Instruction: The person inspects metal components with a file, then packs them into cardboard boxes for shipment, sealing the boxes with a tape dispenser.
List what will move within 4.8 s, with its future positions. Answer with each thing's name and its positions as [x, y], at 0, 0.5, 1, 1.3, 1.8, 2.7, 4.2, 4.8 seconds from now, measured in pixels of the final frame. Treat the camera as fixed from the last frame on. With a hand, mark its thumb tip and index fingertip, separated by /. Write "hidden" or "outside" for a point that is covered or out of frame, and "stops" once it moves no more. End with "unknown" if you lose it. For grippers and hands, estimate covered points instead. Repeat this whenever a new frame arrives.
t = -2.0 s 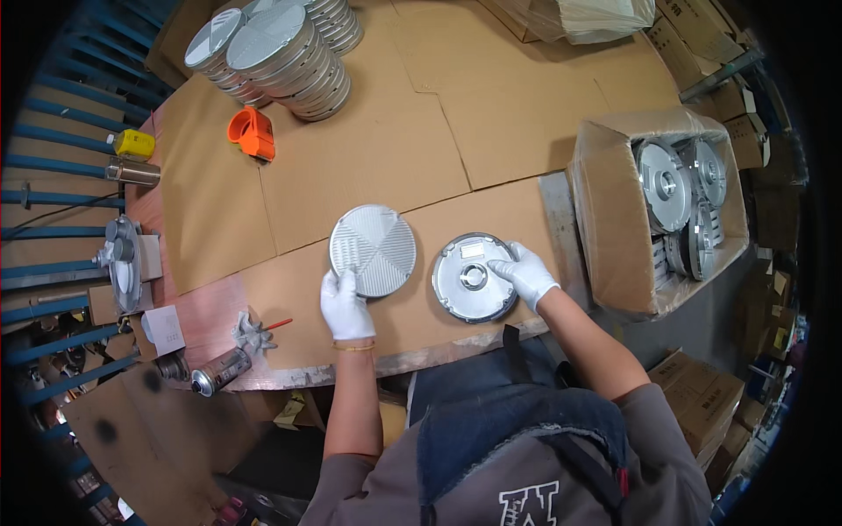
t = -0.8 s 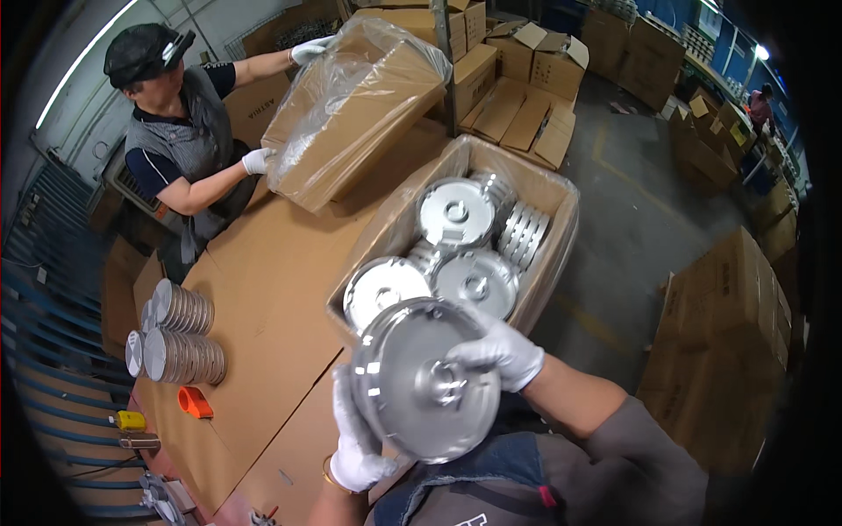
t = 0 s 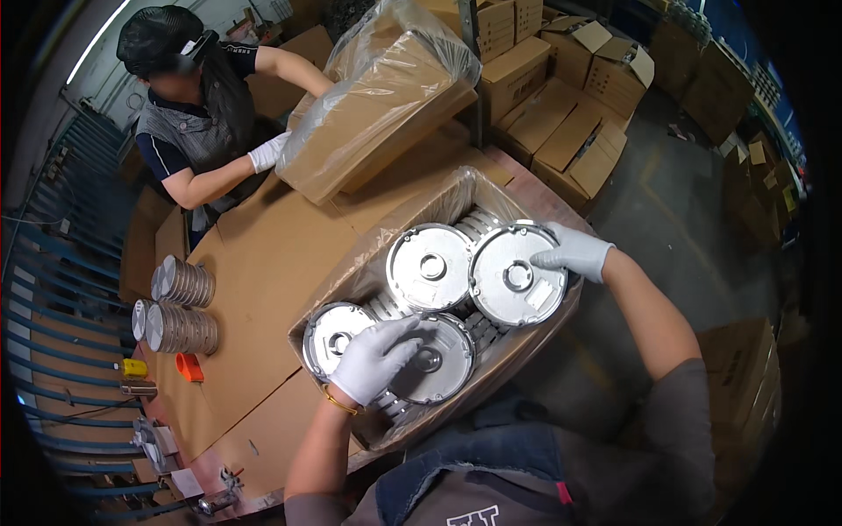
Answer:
clear plastic liner bag: [434, 309] [434, 309] [434, 309] [434, 309] [434, 309] [434, 309] [436, 323] [438, 338]
left hand: [418, 346]/[419, 323] [481, 242]/[480, 231] [486, 244]/[472, 245] [461, 351]/[464, 318] [466, 376]/[469, 347] [332, 405]/[327, 394] [350, 361]/[372, 352] [327, 362]/[340, 346]
right hand: [533, 265]/[525, 242] [537, 262]/[550, 235] [543, 253]/[558, 239] [495, 321]/[488, 271] [501, 324]/[477, 293] [570, 255]/[585, 227] [567, 319]/[576, 297] [596, 305]/[606, 291]

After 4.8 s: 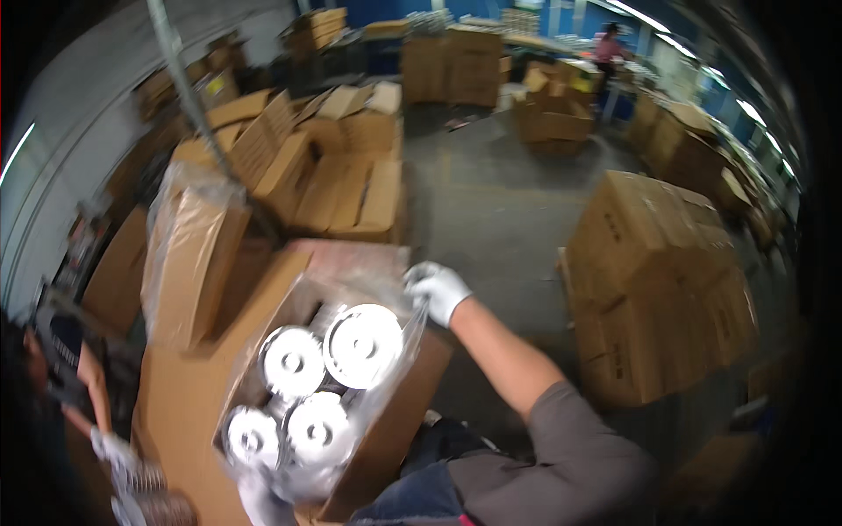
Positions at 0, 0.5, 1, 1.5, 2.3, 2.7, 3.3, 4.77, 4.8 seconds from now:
cardboard box of metal discs: [329, 394] [329, 394] [329, 394] [328, 387] [311, 396] [311, 396] [311, 396] [324, 397] [325, 395]
clear plastic liner bag: [322, 388] [320, 403] [332, 392] [316, 388] [301, 413] [319, 400] [313, 400] [328, 394] [328, 394]
left hand: [259, 451]/[264, 436] [216, 485]/[225, 471] [223, 428]/[234, 426] [236, 440]/[236, 444] [321, 487]/[307, 479] [326, 433]/[298, 411] [291, 452]/[280, 449] [322, 441]/[294, 417] [321, 440]/[294, 417]
right hand: [422, 290]/[421, 275] [380, 257]/[382, 265] [324, 265]/[322, 276] [342, 240]/[331, 239] [367, 352]/[352, 355] [326, 413]/[299, 415] [340, 441]/[295, 413] [444, 333]/[428, 322] [444, 332]/[427, 324]

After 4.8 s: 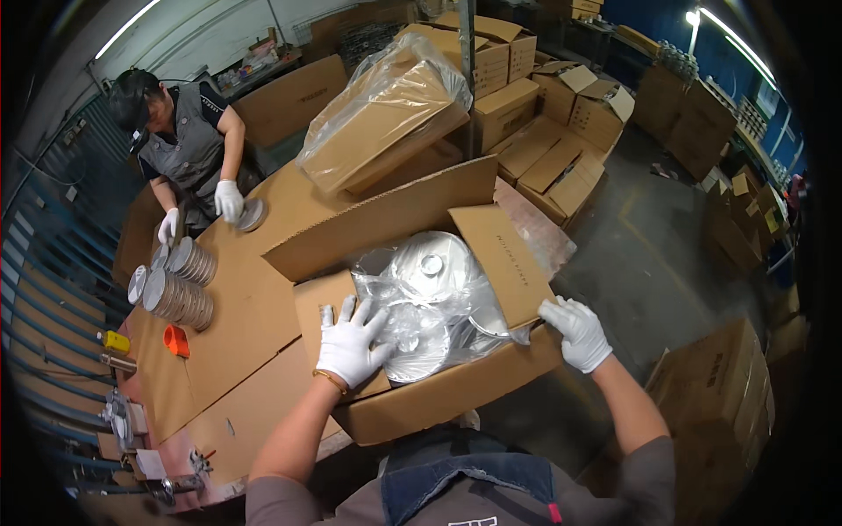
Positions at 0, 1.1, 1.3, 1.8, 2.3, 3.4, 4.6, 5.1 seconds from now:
cardboard box of metal discs: [428, 310] [419, 305] [422, 306] [418, 308] [436, 312] [438, 327] [434, 314] [423, 324]
orange tape dispenser: [176, 341] [176, 341] [176, 341] [176, 341] [176, 341] [208, 374] [327, 421] [357, 403]
left hand: [392, 346]/[384, 311] [401, 326]/[377, 301] [446, 355]/[416, 321] [468, 374]/[442, 333] [245, 366]/[242, 361] [193, 376]/[190, 366] [307, 423]/[309, 401] [332, 384]/[344, 388]
right hand: [560, 329]/[554, 313] [457, 279]/[458, 239] [425, 267]/[435, 233] [380, 266]/[401, 245] [424, 248]/[432, 238] [402, 248]/[422, 253] [402, 257]/[415, 250] [405, 253]/[422, 248]

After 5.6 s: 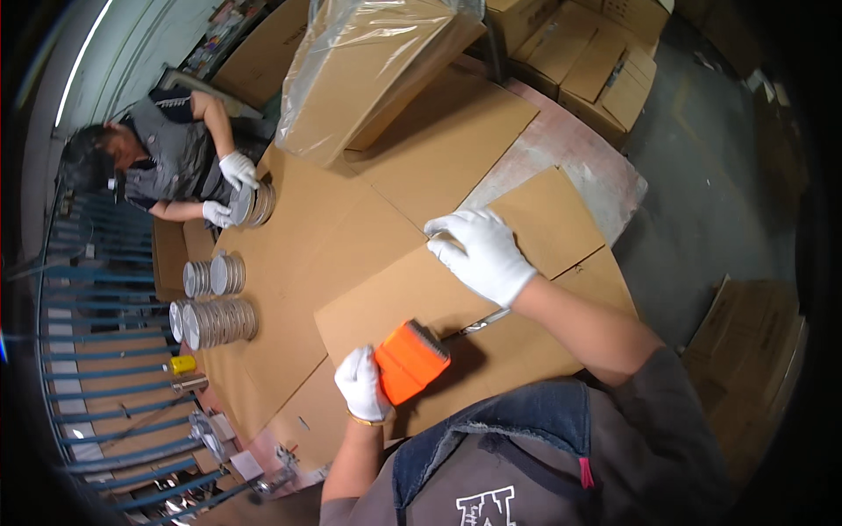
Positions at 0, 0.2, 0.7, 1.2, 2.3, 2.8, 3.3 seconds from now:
orange tape dispenser: [409, 362] [413, 366] [418, 361] [429, 351] [571, 271] [310, 388] [365, 383]
left hand: [366, 349]/[378, 364] [362, 355]/[378, 369] [365, 352]/[379, 368] [395, 346]/[388, 358] [571, 240]/[531, 276] [340, 386]/[328, 384] [384, 348]/[388, 358]
right hand: [431, 253]/[441, 231] [450, 293]/[433, 333] [430, 312]/[425, 339] [612, 206]/[606, 207] [593, 232]/[590, 207] [465, 319]/[455, 283] [427, 377]/[422, 343]

